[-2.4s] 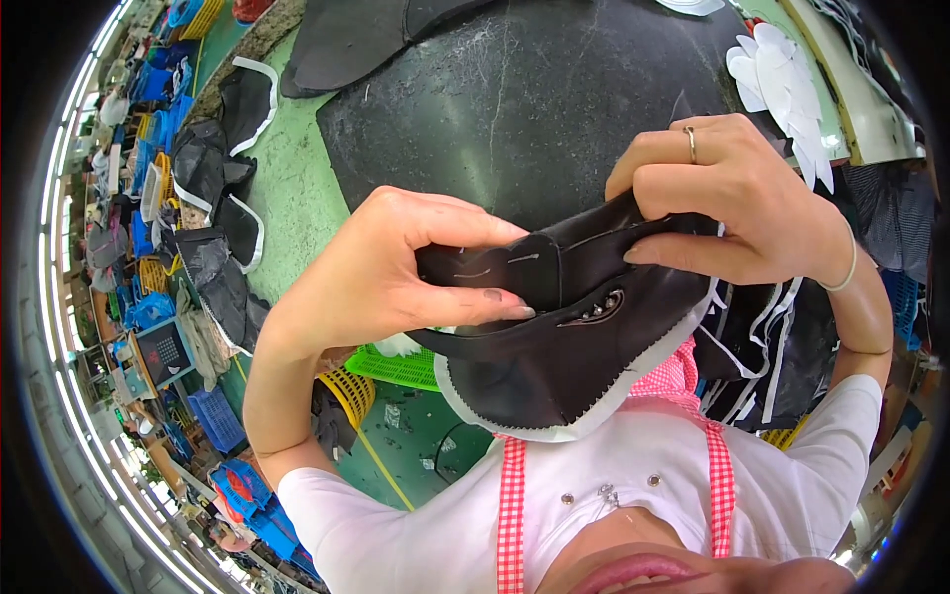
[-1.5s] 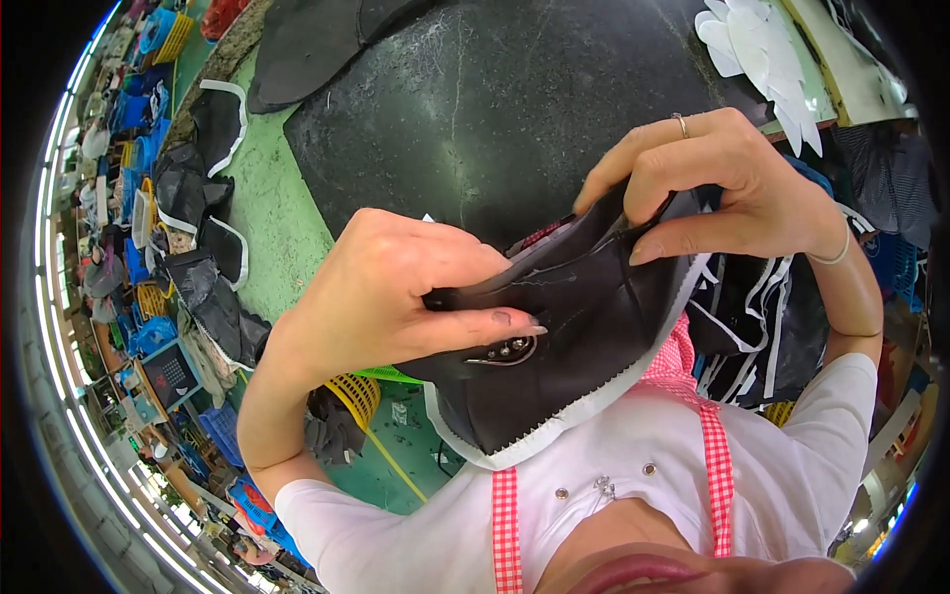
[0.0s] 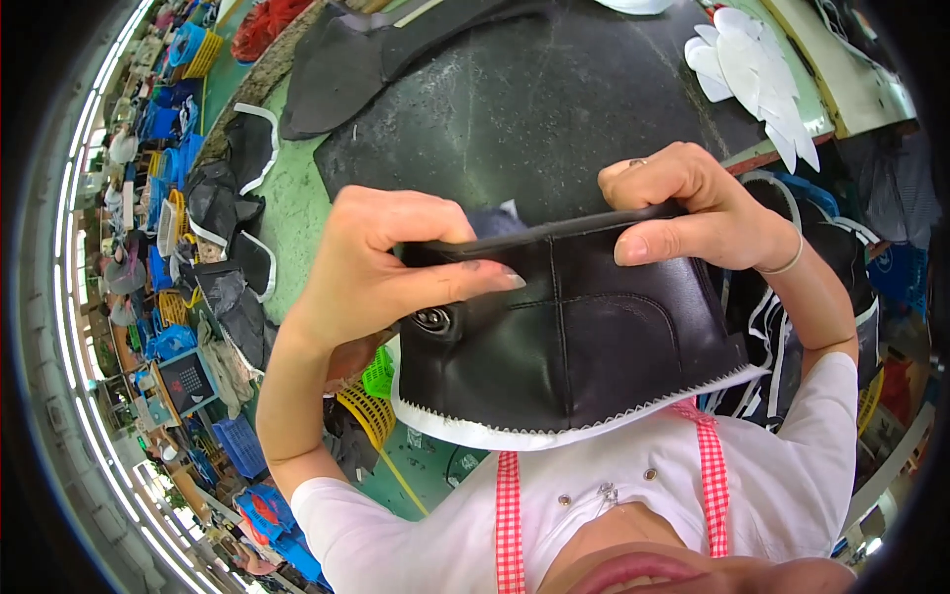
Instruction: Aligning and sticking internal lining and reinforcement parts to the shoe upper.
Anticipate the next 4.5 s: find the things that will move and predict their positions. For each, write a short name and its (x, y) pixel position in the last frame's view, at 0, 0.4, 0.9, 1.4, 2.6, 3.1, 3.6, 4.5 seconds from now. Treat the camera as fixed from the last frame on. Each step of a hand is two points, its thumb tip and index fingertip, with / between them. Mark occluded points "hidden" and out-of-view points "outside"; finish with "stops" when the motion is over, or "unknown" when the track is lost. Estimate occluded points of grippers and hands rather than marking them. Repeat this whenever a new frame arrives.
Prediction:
black boot upper with fleece lining: (564, 327) (545, 221) (508, 131) (510, 168) (458, 161) (423, 170) (419, 193) (411, 210)
left hand: (501, 280)/(477, 269) (525, 161)/(508, 117) (456, 198)/(495, 173) (477, 230)/(540, 215) (417, 129)/(424, 99) (378, 145)/(388, 127) (387, 160)/(369, 163) (411, 303)/(439, 254)
right hand: (617, 257)/(643, 244) (614, 101)/(687, 67) (605, 89)/(623, 105) (562, 185)/(551, 166) (547, 92)/(551, 66) (547, 191)/(505, 160) (464, 137)/(484, 129) (488, 204)/(453, 193)

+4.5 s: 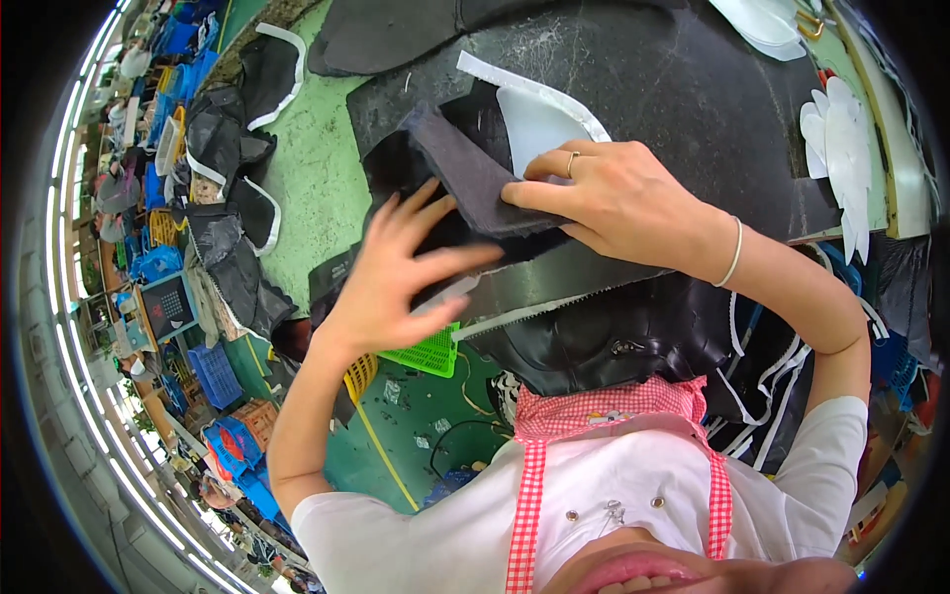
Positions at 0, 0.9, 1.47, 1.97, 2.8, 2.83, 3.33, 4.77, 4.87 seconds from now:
black boot upper with fleece lining: (468, 193) (474, 205) (435, 208) (552, 139) (716, 60) (714, 55) (686, 135) (618, 296) (605, 261)
left hand: (445, 299)/(490, 251) (450, 197)/(490, 168) (377, 299)/(433, 241) (398, 162)/(385, 125) outside outside (685, 0)/(614, 9) (560, 295)/(559, 239) (521, 280)/(518, 212)
right hand: (563, 209)/(529, 189) (549, 127)/(583, 108) (559, 230)/(519, 158) (778, 2)/outside (761, 187)/(736, 157) (750, 186)/(720, 152) (687, 224)/(666, 194) (868, 245)/(846, 187) (815, 287)/(780, 212)

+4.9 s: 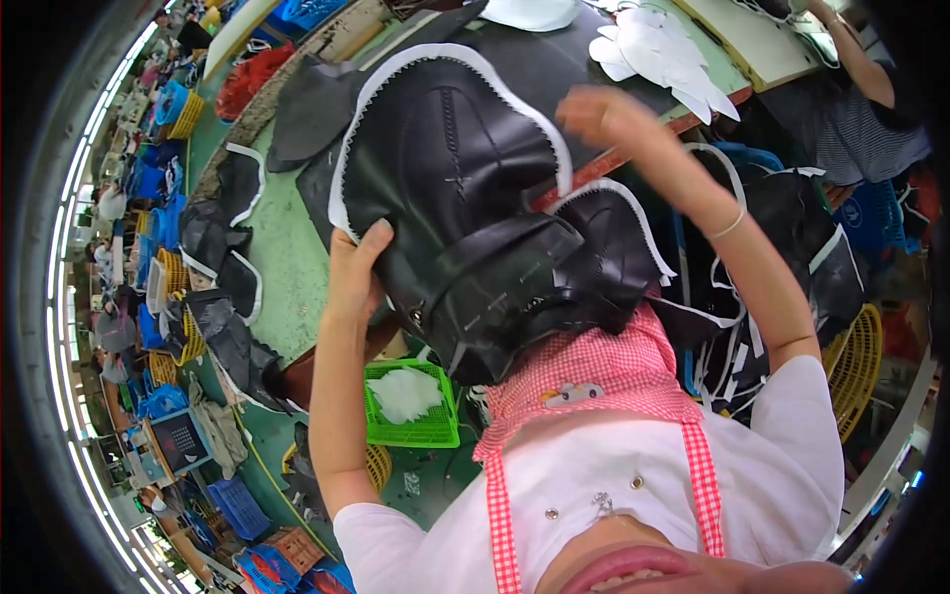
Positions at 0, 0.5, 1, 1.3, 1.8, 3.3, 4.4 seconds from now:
black boot upper with fleece lining: (453, 200) (515, 206) (515, 219) (511, 244) (486, 241) (531, 223) (560, 297)
left hand: (393, 225)/(387, 194) (451, 131)/(453, 125) (465, 168)/(445, 112) (457, 187)/(448, 150) (417, 181)/(395, 173) (477, 193)/(477, 187) (529, 117)/(530, 100)
right hand: (597, 112)/(564, 103) (582, 220)/(573, 129) (562, 204)/(600, 156) (560, 232)/(568, 211) (534, 243)/(544, 209) (578, 171)/(573, 147) (515, 19)/(525, 18)

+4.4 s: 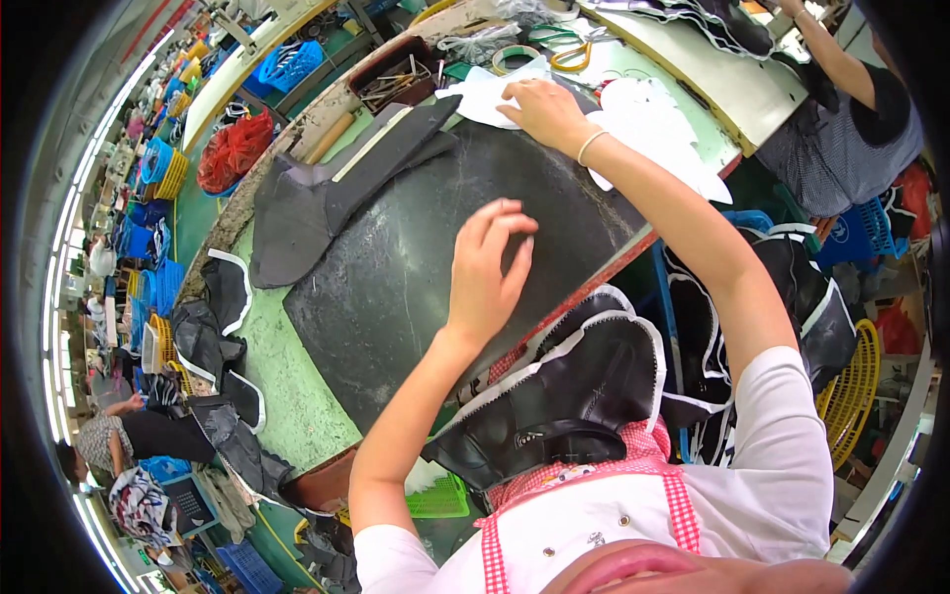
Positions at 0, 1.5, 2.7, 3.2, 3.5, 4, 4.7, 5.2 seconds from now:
black boot upper with white edging: (240, 445) (240, 445) (257, 457) (228, 385) (433, 257) (416, 278) (420, 270) (438, 274)
pale blue half-moon toe reinforcement: (490, 98) (473, 112) (473, 231) (525, 180) (580, 155) (506, 230) (513, 300) (517, 295)
left hand: (527, 245)/(527, 228) (485, 158)/(476, 134) (244, 452)/(223, 462) (188, 376)/(198, 360) (341, 253)/(346, 248) (524, 360)/(528, 323) (487, 314)/(496, 284) (518, 375)/(521, 318)
right hand: (503, 110)/(513, 106) (502, 109)/(505, 103) (524, 246)/(492, 207) (558, 209)/(556, 183) (615, 181)/(611, 189) (569, 193)/(557, 193) (534, 263)/(555, 254) (610, 233)/(606, 221)

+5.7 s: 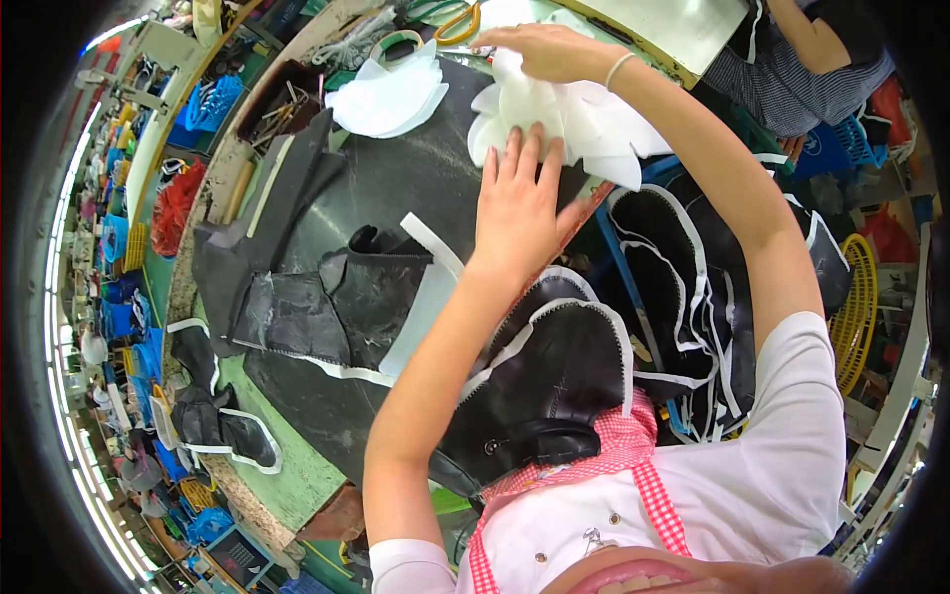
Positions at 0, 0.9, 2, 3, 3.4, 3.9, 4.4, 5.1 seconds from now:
black boot upper with white edging: (344, 309) (375, 306) (420, 289) (401, 318) (314, 258) (367, 365) (372, 392) (392, 434)
pale blue half-moon toe reinforcement: (420, 315) (420, 315) (515, 267) (502, 234) hidden hidden hidden hidden
white notched heel reinforcement: (522, 92) (658, 106) (383, 324) (378, 348) hidden hidden hidden hidden
left hand: (581, 200)/(557, 141) (330, 328)/(341, 317) (341, 348)/(347, 359) (373, 358)/(366, 346) (229, 357)/(246, 303) (310, 371)/(304, 340) (315, 374)/(313, 340) (315, 468)/(289, 452)
right hand: (527, 56)/(481, 49) (643, 52)/(628, 37) (397, 296)/(431, 289) (415, 344)/(387, 342) (332, 281)/(288, 234) (318, 295)/(256, 270) (348, 337)/(307, 325) (355, 377)/(356, 361)

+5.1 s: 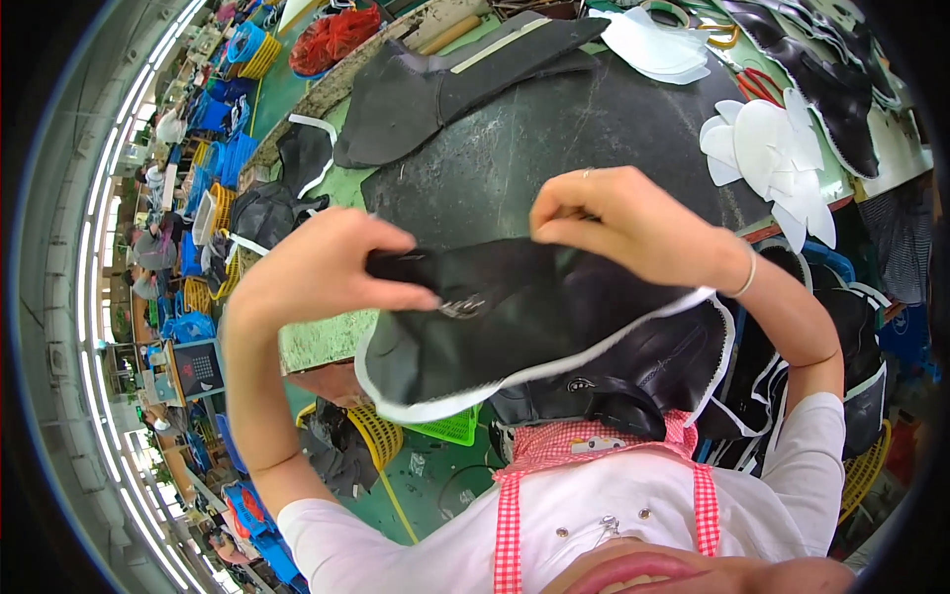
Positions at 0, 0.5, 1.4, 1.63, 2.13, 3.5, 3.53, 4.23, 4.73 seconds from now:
black boot upper with white edging: (512, 319) (565, 240) (571, 282) (588, 300) (599, 306) (589, 313) (589, 314) (552, 326) (571, 326)
dark grey lining piece with tape strip: (438, 89) (433, 86) (418, 167) (418, 167) (413, 182) (476, 145) (475, 147) (490, 191) (522, 176)
left hand: (427, 305)/(397, 276) (490, 105)/(482, 67) (504, 211)/(502, 197) (517, 242)/(520, 219) (359, 151)/(362, 155) (451, 249)/(462, 205) (450, 251)/(462, 206) (431, 260)/(410, 256) (423, 271)/(407, 267)
right hand: (550, 236)/(554, 224) (595, 138)/(585, 109) (541, 215)/(549, 174) (559, 232)/(558, 202) (578, 237)/(574, 219) (495, 218)/(515, 191) (495, 219)/(514, 192) (565, 287)/(609, 262) (569, 286)/(583, 248)

